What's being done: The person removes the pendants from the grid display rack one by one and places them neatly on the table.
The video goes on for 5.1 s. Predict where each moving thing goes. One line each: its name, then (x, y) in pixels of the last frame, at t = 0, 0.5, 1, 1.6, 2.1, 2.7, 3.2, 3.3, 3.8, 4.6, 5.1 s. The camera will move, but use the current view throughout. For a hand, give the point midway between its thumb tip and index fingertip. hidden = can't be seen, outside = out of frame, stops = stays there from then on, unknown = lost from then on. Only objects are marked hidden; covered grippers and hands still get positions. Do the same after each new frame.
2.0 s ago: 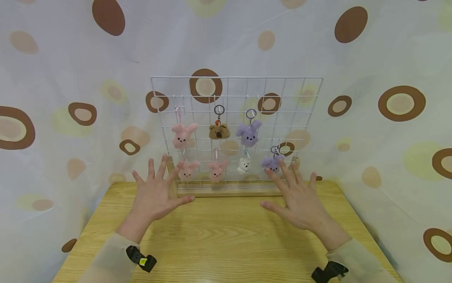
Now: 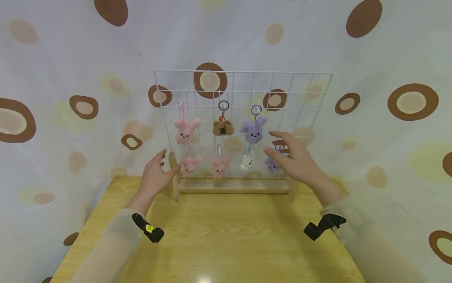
purple plush bunny keychain: (253, 130) (253, 130) (253, 130) (249, 131) (247, 130) (252, 132) (254, 136) (254, 136) (259, 140) (277, 154) (285, 161)
right hand: (270, 141) (266, 132) (264, 122) (264, 118) (261, 115) (262, 114) (264, 115) (265, 115) (270, 120) (286, 134) (294, 144)

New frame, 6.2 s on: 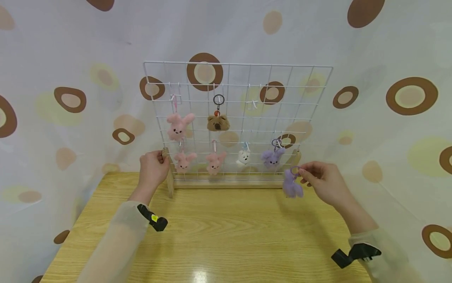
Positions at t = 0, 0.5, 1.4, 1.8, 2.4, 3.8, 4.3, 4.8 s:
purple plush bunny keychain: (292, 185) (292, 196) (284, 211) (276, 211) (277, 207) stops
right hand: (301, 170) (301, 180) (293, 197) (285, 195) (283, 189) (282, 189) (276, 186) (264, 170)

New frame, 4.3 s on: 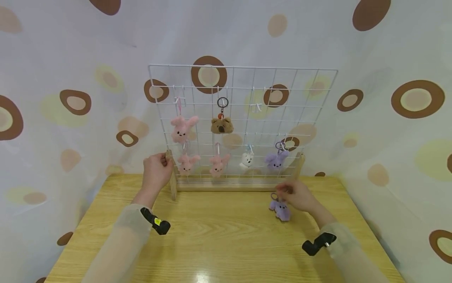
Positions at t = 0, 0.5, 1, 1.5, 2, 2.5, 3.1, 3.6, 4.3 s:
right hand: (279, 188) (268, 173) (259, 156) (249, 140) (239, 127) (231, 118) (230, 112) stops

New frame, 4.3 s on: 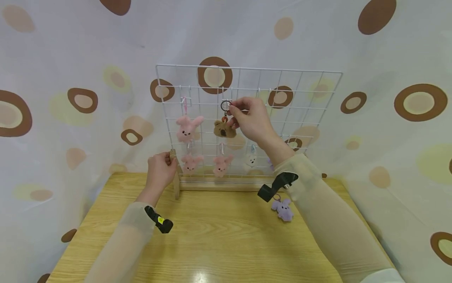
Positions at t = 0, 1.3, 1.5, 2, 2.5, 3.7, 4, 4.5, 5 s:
brown plush capybara keychain: (225, 128) (233, 149) (238, 159) (254, 174) (259, 189) (263, 212) (262, 216) (262, 220) (261, 216)
right hand: (234, 110) (243, 129) (247, 140) (261, 158) (266, 174) (269, 198) (269, 202) (269, 205) (266, 198)

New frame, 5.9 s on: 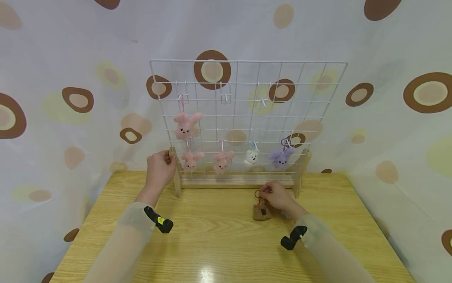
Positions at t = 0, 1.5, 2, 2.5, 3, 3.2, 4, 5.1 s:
right hand: (263, 192) (262, 186) (258, 180) (255, 165) (244, 150) (240, 144) (218, 130) (191, 110)

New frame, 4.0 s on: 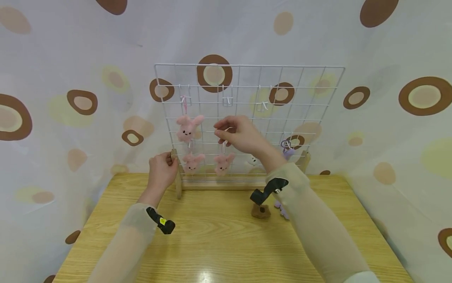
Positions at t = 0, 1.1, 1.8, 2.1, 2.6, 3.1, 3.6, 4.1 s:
pink plush bunny keychain: (188, 128) (187, 129) (186, 134) (188, 136) (189, 141) (204, 157) (227, 175) (237, 188)
right hand: (220, 132) (193, 113) (189, 110) (188, 110) (188, 114) (207, 134) (229, 155) (242, 169)

